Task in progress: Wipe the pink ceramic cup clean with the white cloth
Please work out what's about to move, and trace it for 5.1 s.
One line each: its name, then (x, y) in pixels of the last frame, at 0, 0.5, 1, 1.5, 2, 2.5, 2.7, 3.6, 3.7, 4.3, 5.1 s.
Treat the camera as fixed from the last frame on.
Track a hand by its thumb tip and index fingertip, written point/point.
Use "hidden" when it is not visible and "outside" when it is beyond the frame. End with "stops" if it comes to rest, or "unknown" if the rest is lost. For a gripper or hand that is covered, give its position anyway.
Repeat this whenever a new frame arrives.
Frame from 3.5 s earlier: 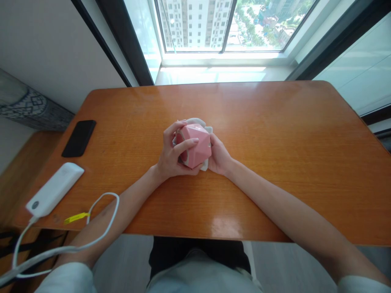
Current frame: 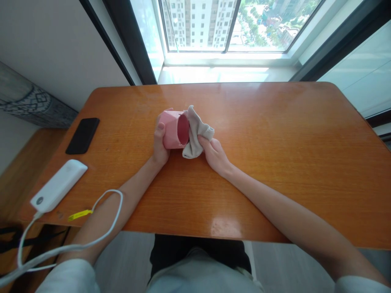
pink faceted ceramic cup: (175, 130) (186, 134) (187, 137) (188, 140) (195, 142) (195, 144) (191, 143) (189, 138) stops
white cloth: (197, 133) (205, 141) (207, 141) (204, 149) (208, 147) (213, 144) (214, 143) (210, 143) (210, 143) (206, 148) (211, 144)
left hand: (158, 123)/(172, 113) (191, 137)/(184, 116) (188, 137)/(187, 118) (186, 140)/(192, 121) (197, 172)/(191, 120) (201, 172)/(193, 122) (197, 168)/(195, 123) (191, 152)/(197, 122) (191, 152)/(196, 120) (191, 154)/(192, 116) (192, 164)/(192, 116)
right hand: (198, 134)/(196, 146) (206, 130)/(193, 133) (196, 152)/(195, 136) (193, 157)/(200, 160) unknown

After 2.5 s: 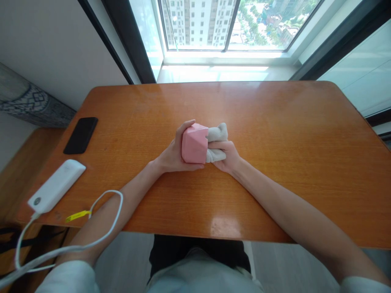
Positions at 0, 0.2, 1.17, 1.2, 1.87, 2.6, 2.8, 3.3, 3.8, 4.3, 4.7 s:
pink faceted ceramic cup: (195, 144) (190, 142) (188, 137) (188, 137) (187, 140) (190, 139) (195, 140) (190, 140) (187, 140) (191, 139) (191, 145)
white cloth: (212, 144) (214, 142) (209, 143) (210, 143) (205, 147) (211, 144) (217, 136) (213, 139) (205, 146) (213, 142) (213, 139)
left hand: (201, 172)/(192, 122) (196, 168)/(195, 122) (190, 152)/(196, 121) (190, 152)/(196, 120) (190, 154)/(191, 116) (191, 164)/(192, 115) (198, 170)/(189, 115) (191, 166)/(192, 116) (184, 147)/(192, 118) (194, 164)/(189, 118) (192, 178)/(184, 116)

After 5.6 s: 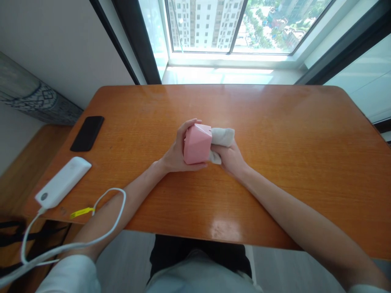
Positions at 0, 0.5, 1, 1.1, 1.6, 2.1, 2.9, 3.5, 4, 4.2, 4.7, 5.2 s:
pink faceted ceramic cup: (197, 144) (188, 144) (189, 140) (190, 140) (188, 130) (198, 135) (204, 134) stops
white cloth: (221, 139) (207, 150) (203, 157) (207, 159) (238, 110) (223, 121) (230, 117) (245, 131) (210, 177) (209, 176) (205, 186) (208, 190)
left hand: (204, 169)/(194, 120) (186, 132)/(207, 134) (191, 142)/(201, 132) (193, 150)/(198, 126) (199, 151)/(179, 113) (207, 161)/(187, 117) (210, 151)/(200, 122) (210, 151)/(200, 124) (180, 177)/(202, 168) (178, 191)/(190, 187) (186, 203)/(192, 202) (150, 202)/(158, 197)
right hand: (204, 145)/(204, 145) (207, 143)/(195, 147) (207, 155)/(197, 158) (207, 156)/(202, 161) (234, 120)/(238, 123) (213, 127)/(212, 128) (231, 121)/(228, 131) (246, 135)/(240, 135) (203, 209)/(197, 179) (205, 202)/(198, 186) (216, 200)/(209, 195) (255, 198)/(258, 187)

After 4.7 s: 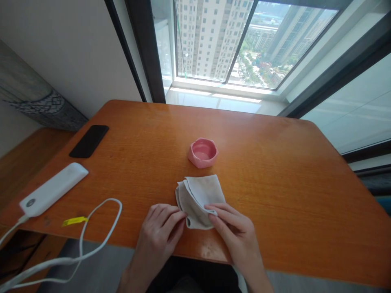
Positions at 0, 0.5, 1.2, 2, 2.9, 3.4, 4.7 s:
white cloth: (200, 201) (202, 207) (201, 211) (199, 235) (201, 212) stops
left hand: (181, 217)/(187, 217) (145, 215)/(153, 210) (160, 189)/(162, 187) (135, 253)/(139, 253) (159, 191)/(162, 190) (160, 189)/(165, 182) (175, 202)/(173, 178)
right hand: (210, 215)/(203, 211) (247, 216)/(249, 206) (242, 203)/(242, 198) (276, 282)/(267, 282) (240, 194)/(237, 192) (239, 192)/(236, 189) (224, 210)/(232, 186)

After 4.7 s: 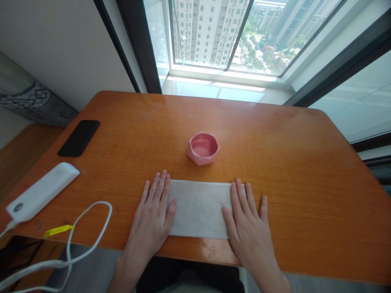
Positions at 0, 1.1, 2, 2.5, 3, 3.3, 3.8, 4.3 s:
white cloth: (200, 208) (196, 209) (193, 241) (190, 251) (187, 251) (187, 240) (190, 224) (191, 221)
left hand: (174, 201)/(170, 177) (144, 237)/(150, 237) outside unknown
right hand: (226, 208)/(234, 184) (169, 254)/(158, 241) (214, 286)/(203, 286) (233, 286)/(222, 283) outside (213, 268)/(210, 268) (217, 206)/(216, 208) (218, 201)/(217, 205)

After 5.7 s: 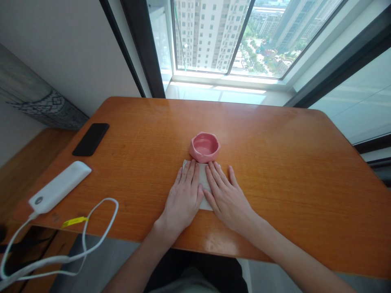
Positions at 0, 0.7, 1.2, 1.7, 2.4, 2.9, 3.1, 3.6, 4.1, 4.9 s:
left hand: (200, 186)/(200, 165) (171, 130)/(175, 126) (180, 137)/(182, 130) stops

